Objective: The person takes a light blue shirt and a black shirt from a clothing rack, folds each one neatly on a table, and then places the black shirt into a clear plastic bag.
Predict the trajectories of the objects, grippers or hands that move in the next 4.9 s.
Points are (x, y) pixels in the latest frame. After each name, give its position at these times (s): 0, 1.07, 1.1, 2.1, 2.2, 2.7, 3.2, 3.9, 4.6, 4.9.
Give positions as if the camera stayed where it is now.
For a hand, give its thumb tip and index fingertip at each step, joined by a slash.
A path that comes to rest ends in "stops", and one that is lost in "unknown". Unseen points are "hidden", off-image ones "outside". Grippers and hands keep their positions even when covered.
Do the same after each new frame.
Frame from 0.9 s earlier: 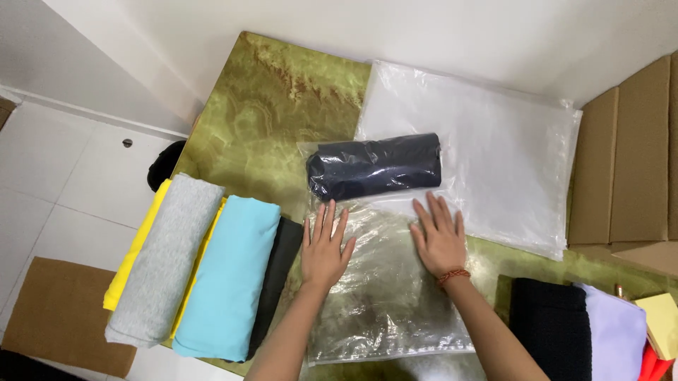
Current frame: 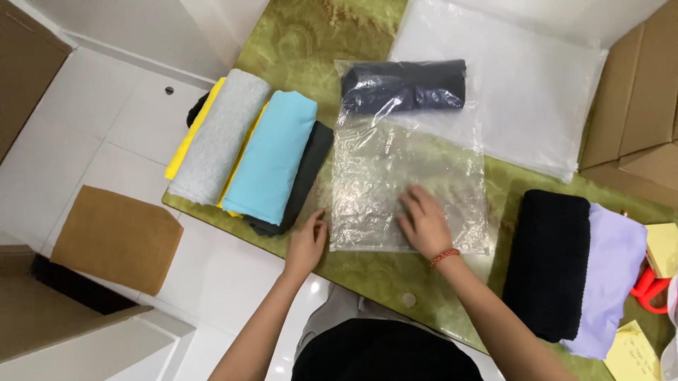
clear plastic zip bag: (408, 159) (406, 158) (407, 158) (409, 157) (408, 157) (406, 153) (407, 148) (404, 161) (424, 183) (424, 162)
rolled black shirt: (404, 87) (404, 87) (404, 87) (404, 87) (404, 87) (404, 86) (403, 86) (400, 92) (426, 115) (428, 108)
left hand: (327, 229)/(326, 212) (342, 202)/(343, 205) (342, 202)/(343, 205) (352, 205)/(352, 212) (356, 202)/(356, 209) (320, 179)/(325, 188) (326, 181)/(331, 199) (354, 153)/(343, 143) (359, 164)/(356, 168) (357, 133)/(362, 142)
right hand: (396, 219)/(400, 197) (351, 203)/(349, 200) (351, 203)/(350, 201) (358, 214)/(362, 216) (359, 211)/(362, 214) (382, 214)/(388, 215) (487, 239)/(494, 241) (476, 148)/(481, 151) (496, 172)/(493, 185) (501, 161)/(494, 174)

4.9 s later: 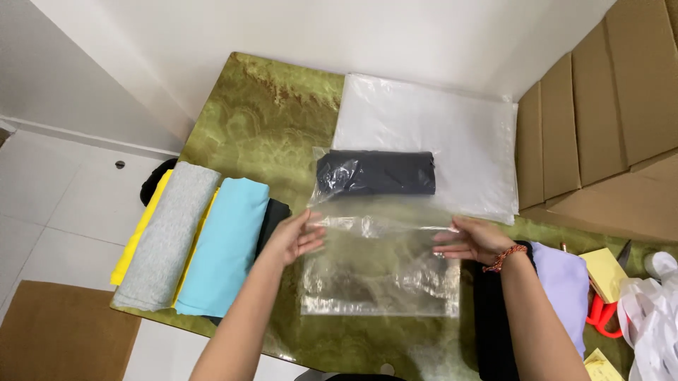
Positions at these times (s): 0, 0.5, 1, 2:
clear plastic zip bag: (379, 228) (384, 183) (376, 237) (378, 253)
rolled black shirt: (376, 173) (380, 168) (371, 211) (382, 230)
left hand: (312, 207)/(318, 213) (304, 168)/(303, 169) (304, 258)/(305, 262) (311, 275)/(301, 272)
right hand: (449, 219)/(445, 230) (468, 190)/(466, 203) (446, 270)/(446, 274) (448, 297)/(460, 288)

